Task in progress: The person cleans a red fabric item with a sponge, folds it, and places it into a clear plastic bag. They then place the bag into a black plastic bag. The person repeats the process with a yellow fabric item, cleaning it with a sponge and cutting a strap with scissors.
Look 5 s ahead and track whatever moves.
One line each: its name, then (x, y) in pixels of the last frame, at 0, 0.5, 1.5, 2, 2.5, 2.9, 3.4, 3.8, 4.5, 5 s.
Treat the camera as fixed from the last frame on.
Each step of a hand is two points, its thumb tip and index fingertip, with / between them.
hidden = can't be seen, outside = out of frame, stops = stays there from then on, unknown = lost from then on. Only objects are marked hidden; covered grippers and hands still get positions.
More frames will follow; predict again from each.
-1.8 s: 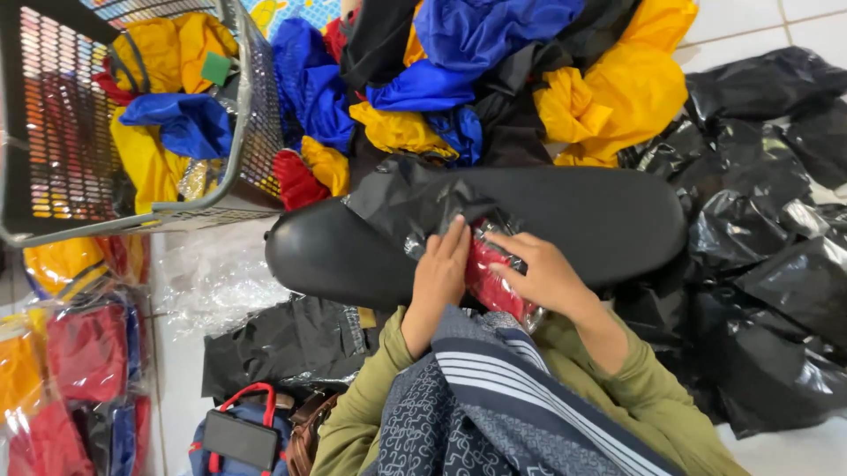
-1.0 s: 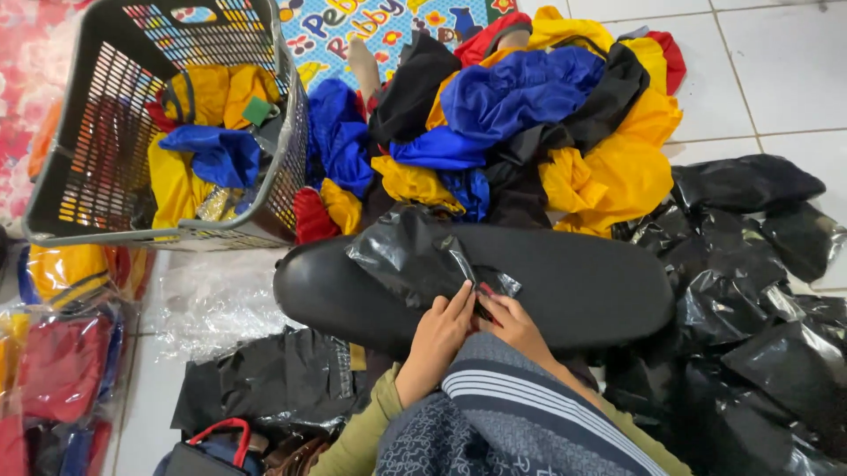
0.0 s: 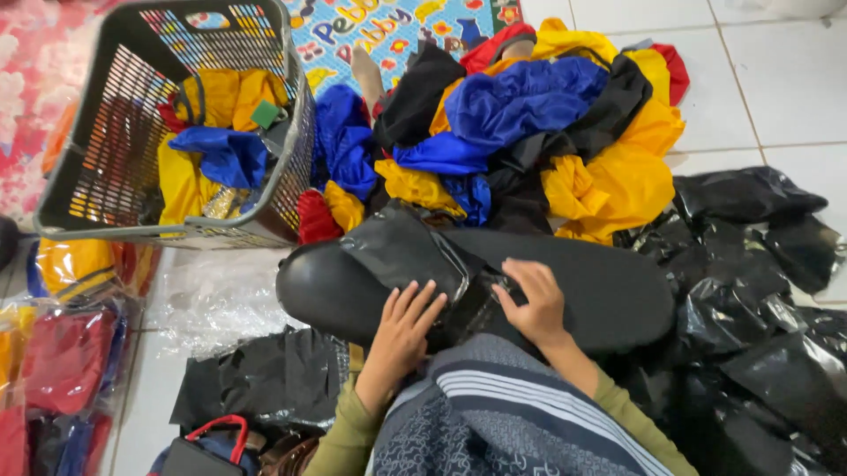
red fabric item in clear plastic bag: (478, 282) (469, 262) hidden hidden hidden hidden hidden hidden hidden hidden
black plastic bag: (423, 264) (479, 287) (477, 288) (483, 279) (473, 273) (473, 270) (470, 266) (466, 271) (483, 278) (495, 274)
left hand: (420, 336)/(448, 299) (410, 279)/(436, 260) (445, 329)/(458, 321) (484, 290)/(479, 272) (495, 298)/(491, 264) (498, 296)/(491, 262) (489, 289)/(483, 256) (476, 289)/(463, 252) (455, 323)/(429, 282) (467, 293)/(465, 263)
right hand: (491, 294)/(499, 270) (542, 259)/(521, 229) (530, 317)/(515, 318) (513, 293)/(515, 290) (495, 278)/(504, 256) (472, 296)/(471, 258) (475, 279)/(474, 247) (473, 270)/(471, 244) (497, 292)/(499, 291) (473, 297)/(472, 263)

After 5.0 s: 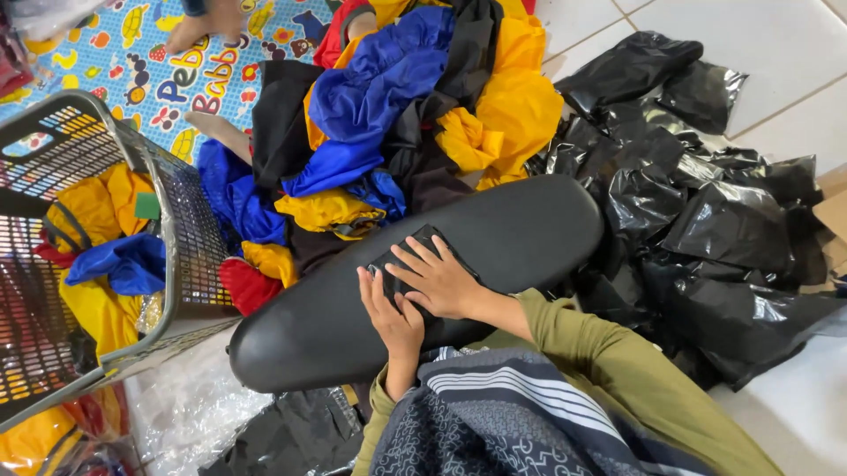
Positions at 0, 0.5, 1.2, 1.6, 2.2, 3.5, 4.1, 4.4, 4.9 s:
black plastic bag: (413, 264) (421, 271) (649, 195) (649, 195) hidden hidden hidden hidden hidden
yellow fabric cover with grey strap: (516, 59) (516, 59) (516, 59) (516, 59) (521, 61) (323, 328) (390, 324) (403, 314) (401, 308)
left hand: (393, 296)/(376, 270) (405, 287)/(389, 264) (435, 279)/(418, 258) (478, 259)/(477, 236) (499, 231)/(499, 214) (330, 392)/(276, 374) (342, 352)/(319, 328) (313, 375)/(309, 355) (206, 423)/(225, 411)
right hand: (403, 295)/(387, 265) (399, 254)/(401, 242) (651, 182)/(684, 146) (624, 190)/(651, 160) (519, 38)/(530, 33) (451, 297)/(442, 281) (453, 310)/(445, 290) (497, 247)/(494, 222) (612, 182)/(588, 164)

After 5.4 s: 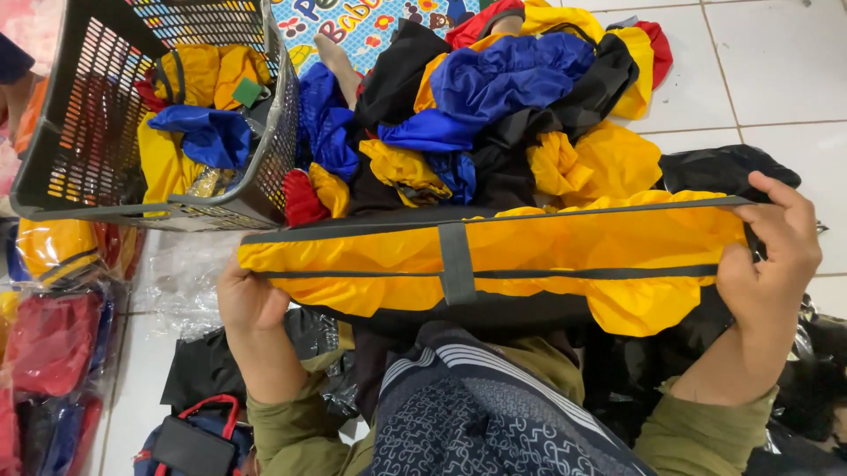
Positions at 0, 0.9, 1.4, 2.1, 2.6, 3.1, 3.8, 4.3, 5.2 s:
yellow fabric cover with grey strap: (496, 258) (464, 242) (466, 243) (455, 245) (457, 251) (451, 243) (434, 137) (438, 131) (429, 132)
black-handled scissors: hidden hidden hidden hidden hidden (635, 298) (527, 152) (510, 137) (474, 140)
left hand: (257, 248)/(261, 249) (436, 298)/(433, 276) (457, 277)/(457, 265) (359, 322)/(347, 320) (468, 277)/(464, 269) (458, 203)/(447, 226) (448, 146)/(465, 144) (459, 133)/(468, 107) (450, 108)/(448, 87)
right hand: (749, 238)/(733, 208) (548, 312)/(546, 308) (578, 346)/(583, 357) (568, 355)/(573, 356) (576, 333)/(579, 334) (653, 309)/(646, 305) (540, 128)/(531, 116) (506, 150)/(511, 100) (476, 145)/(465, 133)

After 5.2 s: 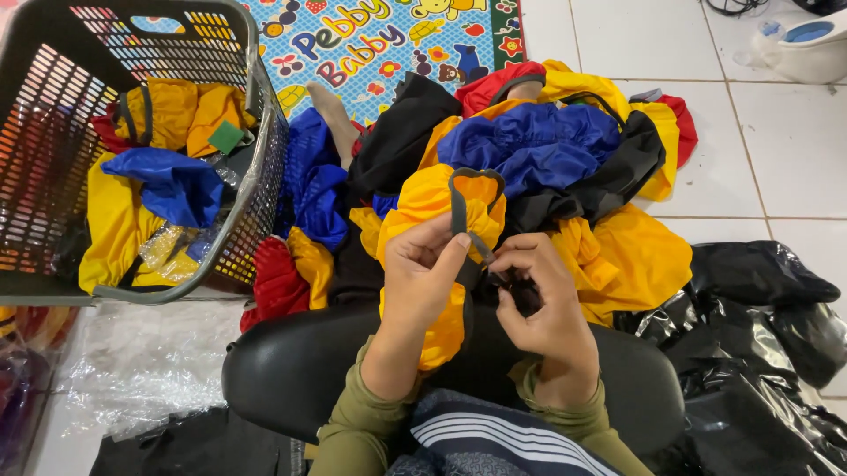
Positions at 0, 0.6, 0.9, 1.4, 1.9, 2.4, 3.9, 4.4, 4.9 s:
yellow fabric cover with grey strap: (439, 251) (451, 269) (450, 273) (440, 264) (435, 269) (427, 265) (425, 266) (402, 263) (430, 274)
black-handled scissors: (503, 275) (547, 256) (540, 254) (512, 294) (511, 281) (498, 276) (519, 274) (508, 277) (509, 279)
left hand: (473, 231)/(472, 199) (471, 252)/(461, 185) (461, 247)/(457, 187) (466, 238)/(449, 186) (455, 243)/(442, 183) (463, 245)/(442, 184) (473, 241)/(470, 199) (451, 230)/(443, 192) (478, 258)/(461, 202)
right hand: (504, 279)/(491, 266) (515, 259)/(564, 240) (501, 262)/(531, 237) (479, 316)/(496, 271) (486, 293)/(522, 267) (498, 280)/(508, 267) (493, 277)/(531, 267) (482, 282)/(520, 272) (494, 280)/(518, 271)

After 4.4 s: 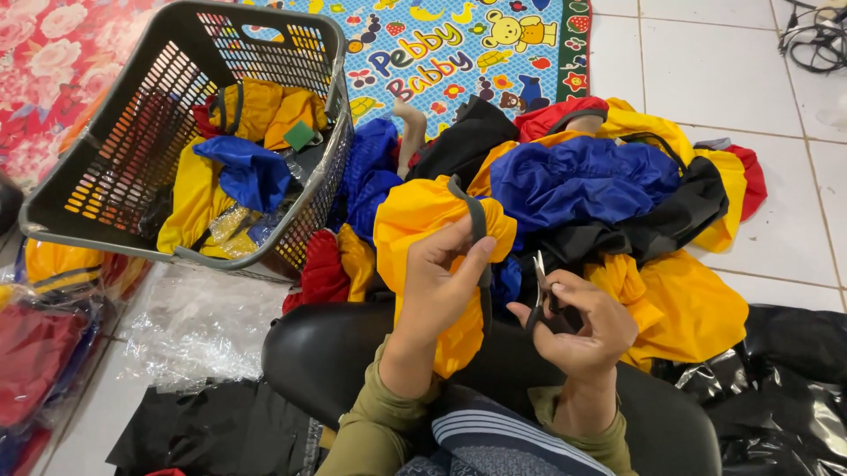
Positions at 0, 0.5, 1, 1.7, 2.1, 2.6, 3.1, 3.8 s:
yellow fabric cover with grey strap: (443, 264) (468, 279) (469, 282) (476, 286) (482, 289) (479, 288) (486, 286) (486, 278)
black-handled scissors: (543, 294) (543, 296) (540, 295) (542, 297) (546, 295) (545, 298) (559, 293) (588, 288)
left hand: (494, 239)/(492, 203) (516, 269)/(507, 216) (515, 271)/(501, 223) (513, 276)/(504, 225) (516, 275)/(506, 225) (516, 275)/(506, 226) (516, 275)/(510, 227) (499, 266)/(494, 281)
right hand: (517, 295)/(555, 291) (528, 295)/(553, 289) (538, 303)/(555, 294) (542, 309)/(557, 295) (547, 309)/(559, 296) (544, 307)/(559, 297) (553, 295)/(568, 292) (545, 284)/(588, 253)

